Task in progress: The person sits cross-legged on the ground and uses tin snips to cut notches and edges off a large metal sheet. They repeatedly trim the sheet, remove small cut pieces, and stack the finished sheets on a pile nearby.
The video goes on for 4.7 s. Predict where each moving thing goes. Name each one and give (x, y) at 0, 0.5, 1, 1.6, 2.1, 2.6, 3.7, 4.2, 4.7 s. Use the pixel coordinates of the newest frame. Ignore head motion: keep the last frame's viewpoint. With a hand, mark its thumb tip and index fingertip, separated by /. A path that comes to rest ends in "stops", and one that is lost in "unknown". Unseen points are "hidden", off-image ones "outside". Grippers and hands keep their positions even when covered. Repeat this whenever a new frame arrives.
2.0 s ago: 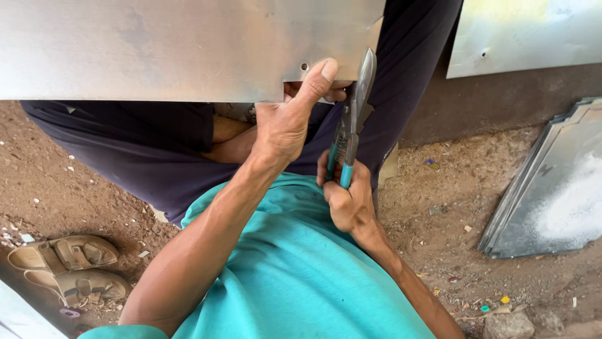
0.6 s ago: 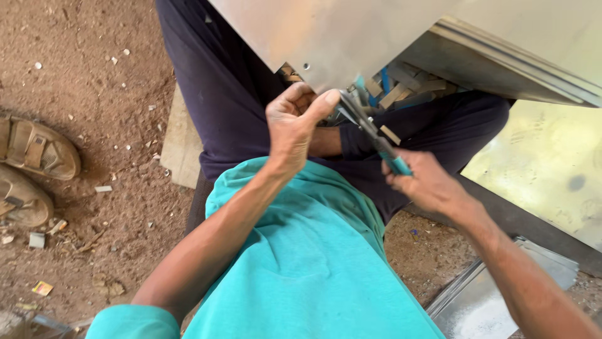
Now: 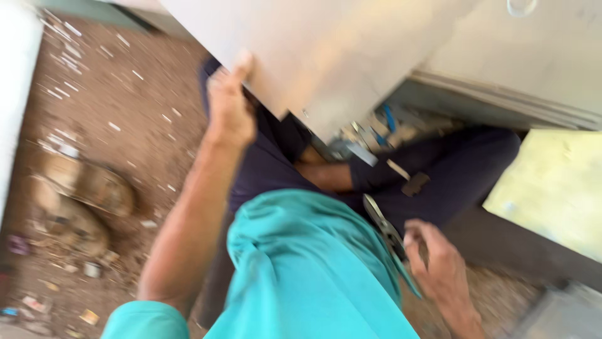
large metal sheet with ring mark: (315, 52) (510, 12) (598, 22) outside outside outside stops
large metal sheet with blue edge: (553, 186) (553, 186) (553, 186) (553, 186) (553, 186) (553, 186) outside outside (433, 8)
left hand: (246, 67)/(261, 64) (332, 5)/(352, 1) outside (363, 67)/(365, 89) outside outside outside/(598, 186) outside/(562, 188) (343, 97)/(337, 92)
right hand: (406, 240)/(407, 229) (360, 153)/(351, 145) (490, 210)/(482, 212) outside/(600, 180) (561, 33)/outside (592, 141)/outside outside (456, 297)/(447, 293) (560, 222)/(561, 218)

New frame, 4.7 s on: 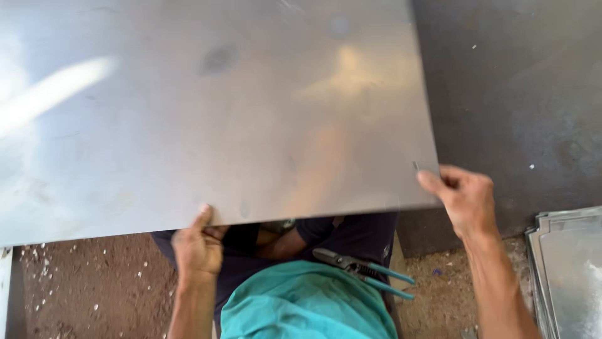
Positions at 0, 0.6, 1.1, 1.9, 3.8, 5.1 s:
teal-handled tin snips: (357, 269) (352, 233) (332, 242) (355, 243) stops
large metal sheet with blue edge: (216, 113) (178, 163) hidden hidden (200, 150) (232, 150)
small dark metal template: (323, 205) (323, 205) (323, 205) (323, 205) (364, 194) (402, 154)
left hand: (202, 201)/(198, 199) (278, 310)/(277, 296) outside outside (277, 117)/(296, 85) (293, 166)/(316, 137)
right hand: (425, 178)/(429, 172) (333, 247)/(328, 235) (309, 265)/(303, 260) (259, 266)/(251, 276) (356, 193)/(355, 187) (406, 151)/(398, 143)

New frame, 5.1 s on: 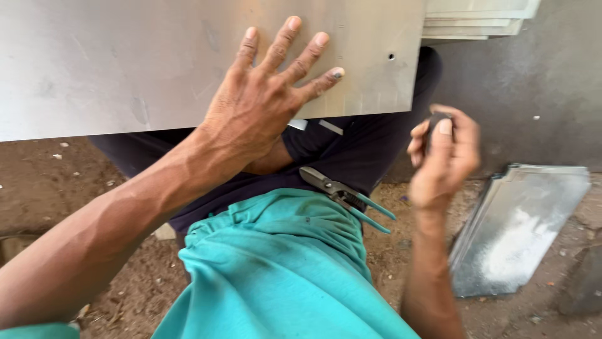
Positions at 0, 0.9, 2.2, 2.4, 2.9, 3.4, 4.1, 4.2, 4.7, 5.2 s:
teal-handled tin snips: (342, 195) (342, 195) (259, 177) (264, 175) (302, 162) (294, 143) (285, 127) (285, 124) (306, 116) (340, 172)
large metal sheet with blue edge: (198, 58) (195, 68) (130, 144) (120, 144) (117, 95) (145, 76) (134, 64) (127, 63) (114, 61) (152, 66)
small dark metal template: (435, 130) hidden (339, 125) stops
left hand: (288, 103)/(334, 72) (333, 185)/(339, 158) (183, 205)/(192, 184) (171, 202)/(172, 180) (233, 124)/(246, 123) (249, 100)/(262, 98) (250, 105)/(256, 107) (245, 104)/(250, 104) (258, 130)/(260, 123) (350, 68)/(352, 56)
right hand: (445, 130)/(435, 112) (381, 149)/(397, 130) (297, 207)/(290, 197) (300, 204)/(305, 199) (303, 214)/(291, 188) (287, 205)/(282, 180) (268, 182)/(264, 173) (271, 178)/(268, 169) (304, 154)/(306, 155) (338, 210)/(335, 205)

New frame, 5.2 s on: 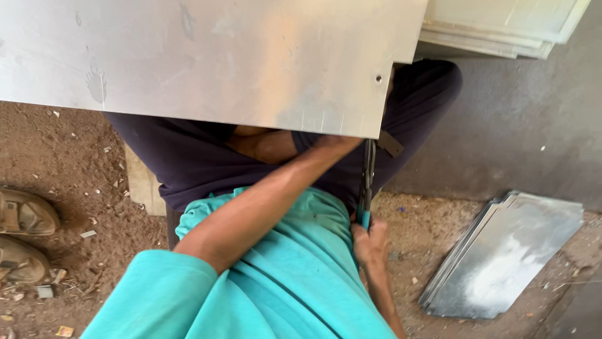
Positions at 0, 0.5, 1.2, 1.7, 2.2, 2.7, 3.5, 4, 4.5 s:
teal-handled tin snips: (367, 184) (406, 156) (396, 137) (366, 189) (310, 167) (301, 167) (342, 195) (362, 159) (365, 153)
large metal sheet with blue edge: (207, 58) (216, 56) (241, 61) (208, 83) (186, 110) (185, 115) (235, 106) (219, 76) (222, 77)
left hand: (405, 88)/(404, 75) (341, 105)/(348, 90) (398, 98)/(397, 91) (311, 125)/(312, 117) (223, 175)/(219, 155) (218, 177)/(211, 156) (241, 159)/(247, 146) (350, 111)/(355, 104) (350, 107)/(356, 102)
right hand: (359, 220)/(356, 214) (373, 209)/(366, 189) (359, 183)/(350, 170) (363, 218)/(357, 201) (344, 203)/(334, 187) (339, 194)/(345, 191) (366, 225)/(361, 220) (344, 214)/(336, 195) (347, 207)/(340, 200)

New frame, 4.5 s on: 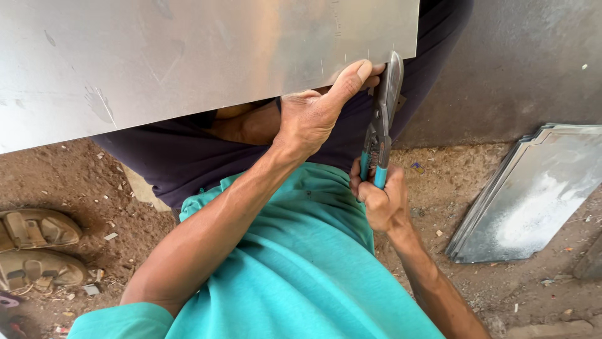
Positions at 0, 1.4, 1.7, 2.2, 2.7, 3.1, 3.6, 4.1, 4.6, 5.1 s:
teal-handled tin snips: (382, 124) (369, 118) (383, 123) (389, 103) (347, 112) (375, 154) (336, 196) (336, 196) (353, 152) (394, 140)
large metal sheet with blue edge: (202, 55) (185, 37) (183, 40) (182, 45) (165, 46) (163, 40) (157, 41) (183, 24) (220, 3) (222, 16)
left hand: (361, 74)/(368, 65) (347, 67)/(347, 59) (321, 62)/(333, 56) (325, 65)/(331, 61) (338, 66)/(341, 61) (387, 54)/(382, 58) (345, 116)/(346, 82) (84, 136)/(83, 135) (197, 63)/(210, 66) (273, 56)/(297, 58)
right hand: (365, 189)/(357, 181) (348, 176)/(346, 171) (405, 177)/(393, 160) (408, 165)/(406, 165) (327, 179)/(326, 171) (383, 192)/(390, 181) (370, 174)/(377, 156) (396, 47)/(398, 77) (368, 207)/(364, 193) (415, 196)/(394, 171)

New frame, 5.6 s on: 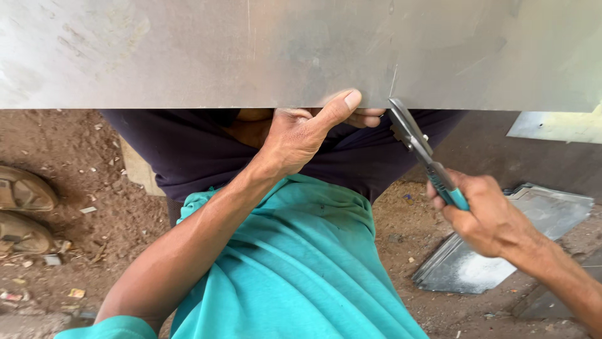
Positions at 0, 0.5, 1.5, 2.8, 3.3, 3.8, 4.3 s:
teal-handled tin snips: (426, 158) (410, 156) (456, 150) (257, 134) (295, 113) (315, 131) (374, 119)
large metal sheet with blue edge: (301, 54) (272, 60) (263, 58) (148, 86) (165, 77) (179, 97) (171, 93)
left hand: (352, 102)/(362, 106) (413, 104)/(411, 100) (436, 128)/(426, 86) (150, 117)/(171, 108) (150, 115)/(167, 99) (294, 85)/(310, 76) (292, 56)/(319, 69)
right hand: (449, 210)/(442, 204) (361, 212)/(357, 189) (422, 194)/(419, 183) (313, 178)/(301, 162) (363, 142)/(365, 139) (307, 203)/(306, 192) (393, 168)/(402, 154)

